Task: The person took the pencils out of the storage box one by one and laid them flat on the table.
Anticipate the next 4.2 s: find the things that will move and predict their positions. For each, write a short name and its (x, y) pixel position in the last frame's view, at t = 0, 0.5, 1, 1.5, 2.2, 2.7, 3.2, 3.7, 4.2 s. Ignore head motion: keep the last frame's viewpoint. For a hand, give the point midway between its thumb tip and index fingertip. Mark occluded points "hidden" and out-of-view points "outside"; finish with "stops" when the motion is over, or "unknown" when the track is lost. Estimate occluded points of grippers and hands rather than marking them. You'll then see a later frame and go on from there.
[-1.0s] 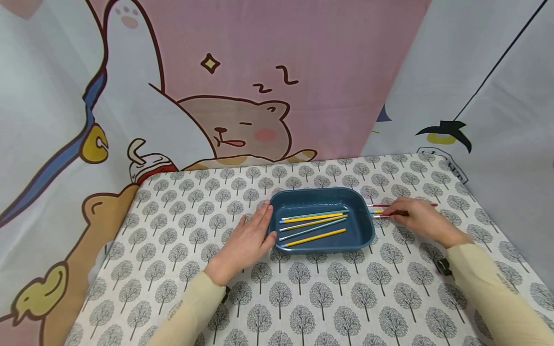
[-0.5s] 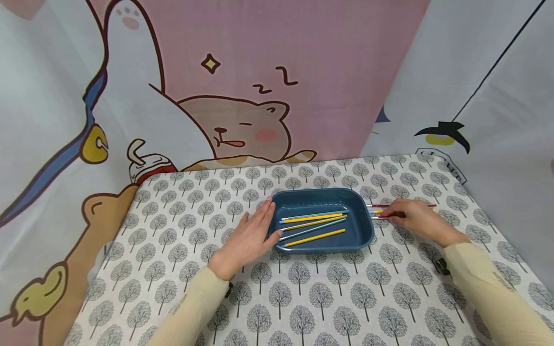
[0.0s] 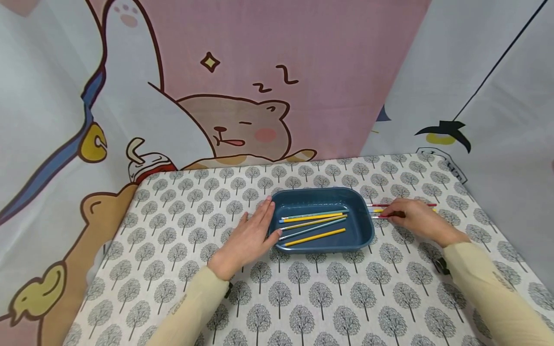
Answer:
right hand: (392, 219) (393, 218) (395, 211) (375, 199) (332, 189) (304, 192) (293, 201) (293, 205) (297, 214)

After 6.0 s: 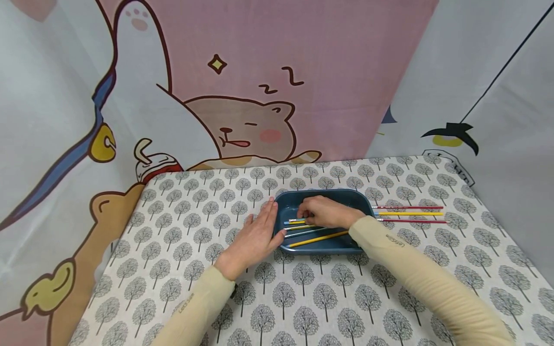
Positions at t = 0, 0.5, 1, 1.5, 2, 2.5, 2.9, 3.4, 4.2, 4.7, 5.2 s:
teal paintbrush pencil: (317, 217) (317, 217) (320, 214) (321, 207) (323, 202) (327, 197) (338, 193) (358, 194) (388, 200) (403, 207) (411, 210)
right hand: (307, 221) (307, 220) (307, 217) (309, 209) (312, 202) (316, 195) (325, 191) (347, 192) (378, 200) (393, 206) (401, 210)

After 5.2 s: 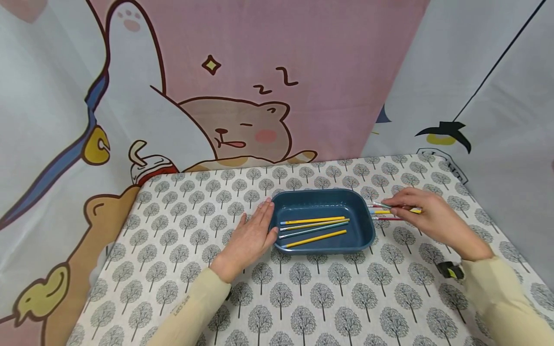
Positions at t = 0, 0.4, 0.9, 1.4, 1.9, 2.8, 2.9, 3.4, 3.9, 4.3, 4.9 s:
teal paintbrush pencil: (405, 209) (407, 213) (405, 218) (407, 221) (408, 223) (408, 225) (408, 225) (408, 224) (409, 225) (410, 226) (414, 227)
right hand: (396, 208) (400, 212) (401, 217) (399, 221) (397, 224) (395, 225) (394, 225) (394, 225) (394, 226) (394, 226) (400, 218)

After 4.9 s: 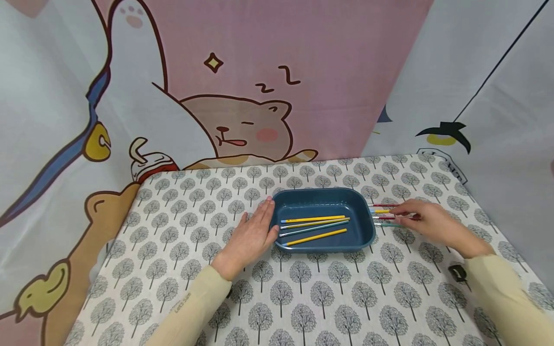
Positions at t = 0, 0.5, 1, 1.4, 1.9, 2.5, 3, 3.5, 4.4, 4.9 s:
right hand: (401, 217) (396, 208) (374, 197) (351, 196) (322, 200) (303, 205) (298, 209) (296, 212) (299, 217) (302, 219)

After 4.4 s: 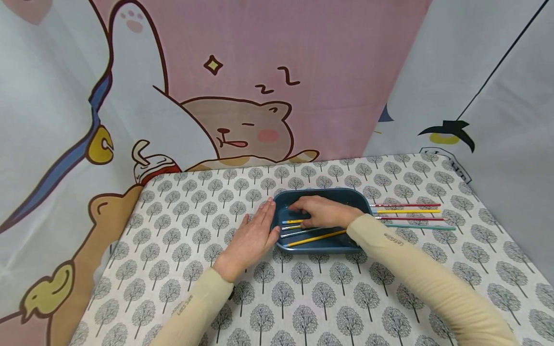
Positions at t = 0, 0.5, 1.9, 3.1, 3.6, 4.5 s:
yellow pencil with blue tip: (299, 221) (299, 221) (314, 220) (316, 206) (320, 201) (345, 195)
right hand: (300, 218) (303, 220) (306, 223) (309, 207) (314, 200) (341, 193)

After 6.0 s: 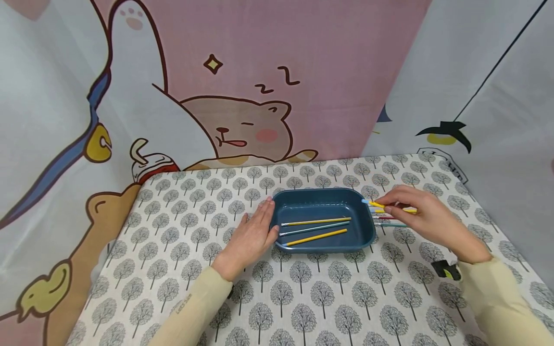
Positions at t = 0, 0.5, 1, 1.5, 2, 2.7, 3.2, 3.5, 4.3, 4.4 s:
yellow pencil with blue tip: (391, 207) (401, 215) (406, 219) (409, 225) (408, 229) (408, 231) stops
right hand: (389, 208) (401, 214) (406, 218) (407, 223) (404, 227) (401, 232) stops

